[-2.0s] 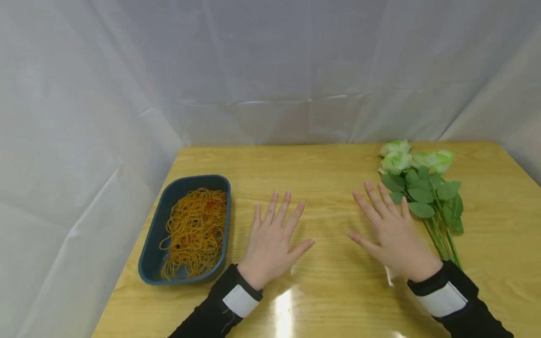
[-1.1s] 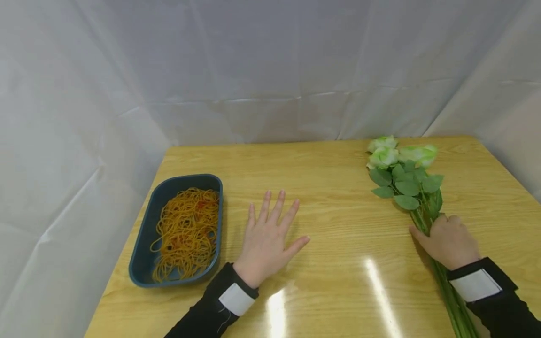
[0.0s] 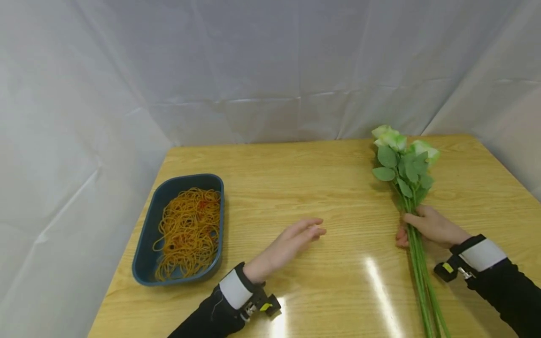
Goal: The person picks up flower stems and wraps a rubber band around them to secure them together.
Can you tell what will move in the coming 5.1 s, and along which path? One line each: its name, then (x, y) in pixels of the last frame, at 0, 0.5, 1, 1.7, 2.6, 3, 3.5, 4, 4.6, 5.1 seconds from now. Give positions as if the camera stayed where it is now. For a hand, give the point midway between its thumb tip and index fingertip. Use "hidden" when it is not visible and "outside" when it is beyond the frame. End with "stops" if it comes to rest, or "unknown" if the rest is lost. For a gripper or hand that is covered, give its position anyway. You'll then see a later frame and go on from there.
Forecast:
bunch of pale green roses: (411, 206) (401, 199) (369, 194) (356, 184) (358, 183) (361, 183) (360, 184) (360, 187) (360, 189) (358, 194)
left hand: (311, 222) (328, 237) (364, 261) (348, 255) (343, 253) (343, 254) (343, 257) stops
right hand: (387, 220) (376, 205) (344, 206) (331, 190) (324, 188) (330, 188) (342, 194) (341, 195) stops

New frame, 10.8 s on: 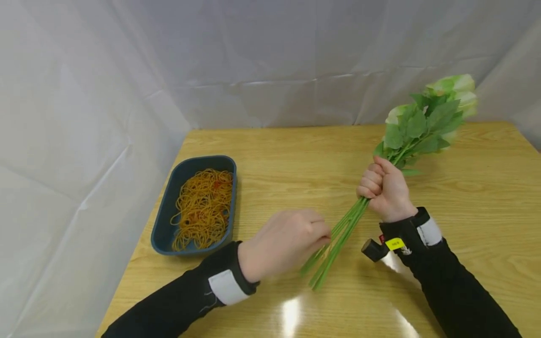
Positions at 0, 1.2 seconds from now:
yellow rubber band: (328, 247) (304, 201)
left hand: (318, 240) (286, 172)

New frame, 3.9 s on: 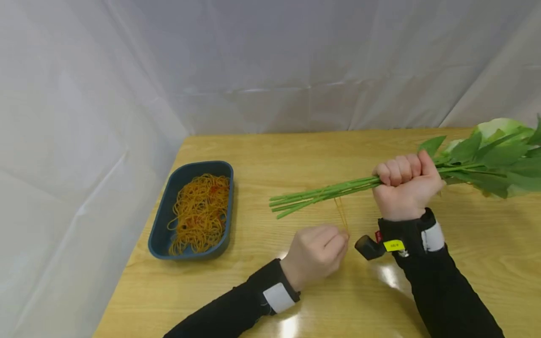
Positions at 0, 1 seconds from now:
bunch of pale green roses: (440, 169) (373, 163)
yellow rubber band: (341, 211) (313, 217)
left hand: (334, 234) (294, 181)
right hand: (403, 164) (347, 172)

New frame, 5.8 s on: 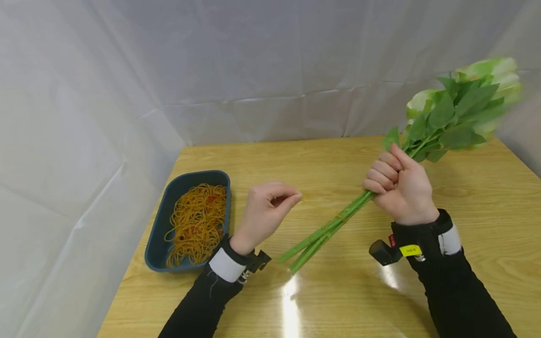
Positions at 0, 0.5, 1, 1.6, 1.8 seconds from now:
bunch of pale green roses: (411, 153) (431, 154) (468, 162) (471, 156) (468, 157)
yellow rubber band: (335, 217) (342, 217) (348, 207) (353, 207) (355, 212)
left hand: (295, 197) (302, 212) (317, 229) (313, 233) (313, 238)
right hand: (387, 156) (407, 155) (440, 158) stops

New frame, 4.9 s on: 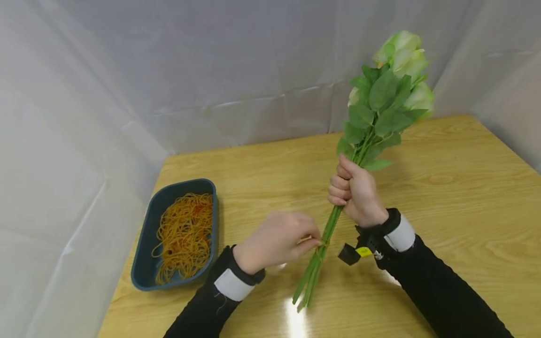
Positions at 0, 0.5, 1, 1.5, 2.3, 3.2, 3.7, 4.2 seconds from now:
bunch of pale green roses: (358, 160) (359, 160) (339, 169) (321, 182) (312, 188) (308, 186) (306, 198) (304, 209)
yellow rubber band: (322, 246) (327, 249) (329, 260) (326, 279) (317, 282) (312, 276) (314, 279) (314, 281)
left hand: (311, 242) (315, 236) (323, 239) (324, 245) (315, 244) (302, 232) (277, 206) (258, 189)
right hand: (340, 167) (339, 169) (323, 181) (308, 195) (283, 204) (294, 209) (294, 219) (294, 228)

